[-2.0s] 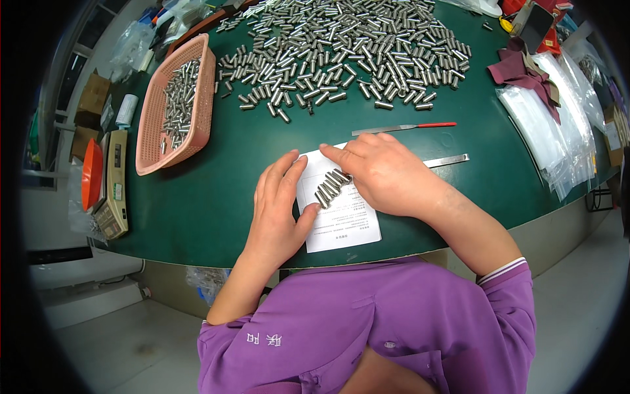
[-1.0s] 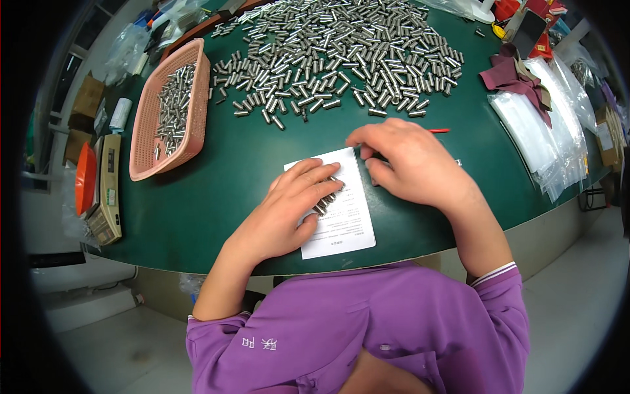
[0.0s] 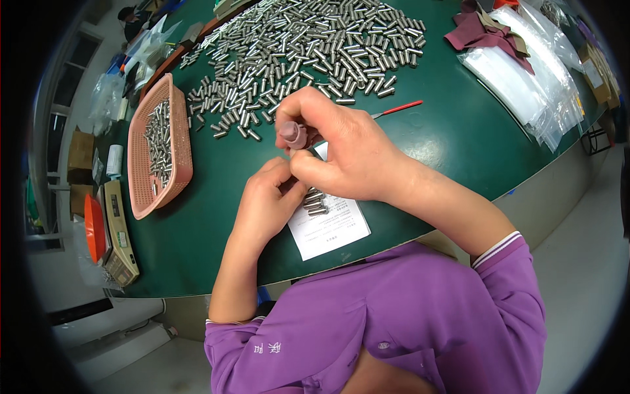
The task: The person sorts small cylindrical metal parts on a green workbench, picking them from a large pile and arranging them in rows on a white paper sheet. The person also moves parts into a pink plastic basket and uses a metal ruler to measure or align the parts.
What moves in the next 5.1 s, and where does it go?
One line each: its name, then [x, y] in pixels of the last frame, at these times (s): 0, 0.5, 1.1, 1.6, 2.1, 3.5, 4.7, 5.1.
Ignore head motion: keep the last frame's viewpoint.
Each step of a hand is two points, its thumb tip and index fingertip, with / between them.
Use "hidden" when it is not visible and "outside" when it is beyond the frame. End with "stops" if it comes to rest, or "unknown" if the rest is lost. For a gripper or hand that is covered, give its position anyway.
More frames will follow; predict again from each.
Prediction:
flat metal ruler-like blade with pink wrapped handle: [294, 138] [317, 127] [323, 159] [321, 160] [317, 162] [286, 191] [311, 191] [309, 191]
left hand: [304, 182]/[302, 174] [306, 186]/[306, 177] [306, 186]/[306, 179] [306, 185]/[307, 178] [307, 185]/[307, 179] [307, 179]/[313, 169] stops
right hand: [299, 150]/[285, 124] [285, 124]/[284, 126] [314, 108]/[315, 156] [315, 101]/[314, 151] [320, 101]/[312, 151] [296, 217]/[311, 215] [312, 285]/[326, 261] [308, 288]/[325, 263]

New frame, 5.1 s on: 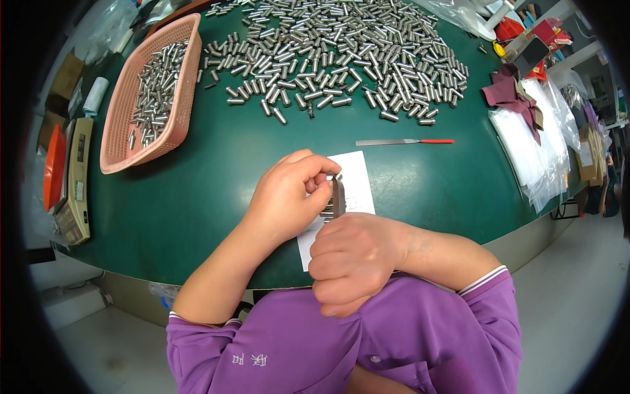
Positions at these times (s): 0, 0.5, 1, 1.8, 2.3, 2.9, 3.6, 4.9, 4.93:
flat metal ruler-like blade with pink wrapped handle: [339, 198] [340, 197] [387, 176] [424, 190] [409, 187] [432, 202] [422, 201] hidden hidden
small bunch of metal cylinders: [328, 205] [326, 203] [331, 204] [330, 204] [329, 204] [325, 199] [328, 200] [324, 188] [324, 190]
left hand: [319, 183]/[334, 170] [319, 185]/[333, 172] [319, 189]/[332, 174] [322, 192]/[320, 187] [323, 192]/[319, 190] [320, 193]/[321, 174] [322, 192]/[317, 187] [326, 199]/[324, 195] [324, 199]/[322, 196]
right hand: [317, 304]/[340, 279] [311, 305]/[337, 280] [398, 217]/[396, 220] [420, 144]/[402, 188] [432, 123]/[395, 177] [443, 123]/[401, 169] [422, 126]/[383, 168] [410, 128]/[377, 168] [410, 126]/[376, 165]

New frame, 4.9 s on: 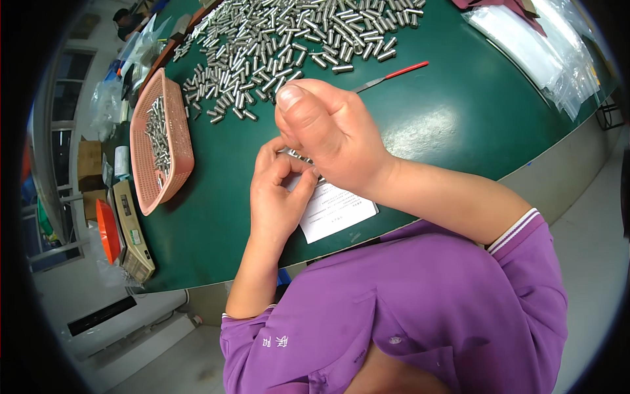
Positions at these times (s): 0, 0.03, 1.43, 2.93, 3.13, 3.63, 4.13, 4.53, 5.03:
flat metal ruler-like blade with pink wrapped handle: hidden hidden [381, 181] [444, 85] [437, 94] [404, 115] stops
small bunch of metal cylinders: [309, 164] [311, 166] [308, 164] [316, 173] [318, 177] [323, 178] [322, 186] stops
left hand: [315, 173]/[311, 170] [314, 174]/[310, 172] [315, 186]/[305, 180] [317, 197]/[306, 164] [316, 209]/[309, 169] [333, 217]/[292, 173] [341, 209]/[293, 164] [338, 216]/[297, 169] [339, 205]/[297, 160]
right hand: [289, 88]/[303, 134] [290, 85]/[302, 132] [306, 61]/[307, 120] [365, 120]/[381, 113] [365, 132]/[374, 120] [340, 153]/[321, 151] [346, 171]/[323, 170] [344, 172]/[329, 169] [346, 174]/[337, 166]

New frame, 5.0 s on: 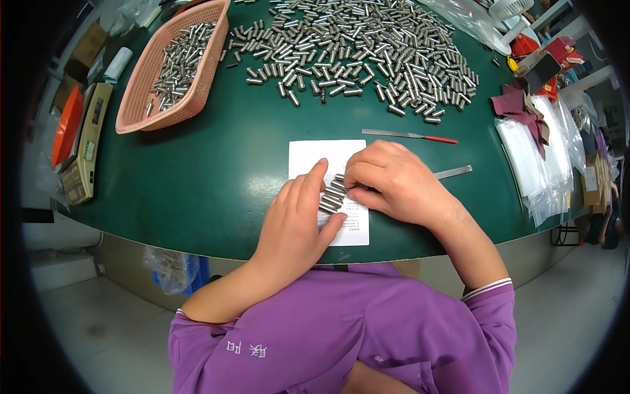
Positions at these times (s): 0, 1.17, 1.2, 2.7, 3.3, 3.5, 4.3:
small bunch of metal cylinders: [334, 194] [337, 194] [337, 194] [331, 202] [330, 202] [331, 202] [334, 210]
left hand: [335, 220]/[325, 162] [327, 213]/[325, 177] [327, 212]/[325, 177] [326, 215]/[320, 164] [326, 215]/[319, 162] [326, 216]/[319, 162] [326, 221]/[327, 169]
right hand: [358, 196]/[357, 186] [362, 182]/[363, 171] [362, 183]/[362, 170] [344, 210]/[346, 192] [342, 214]/[346, 193] [341, 214]/[348, 193] [346, 220]/[349, 200]

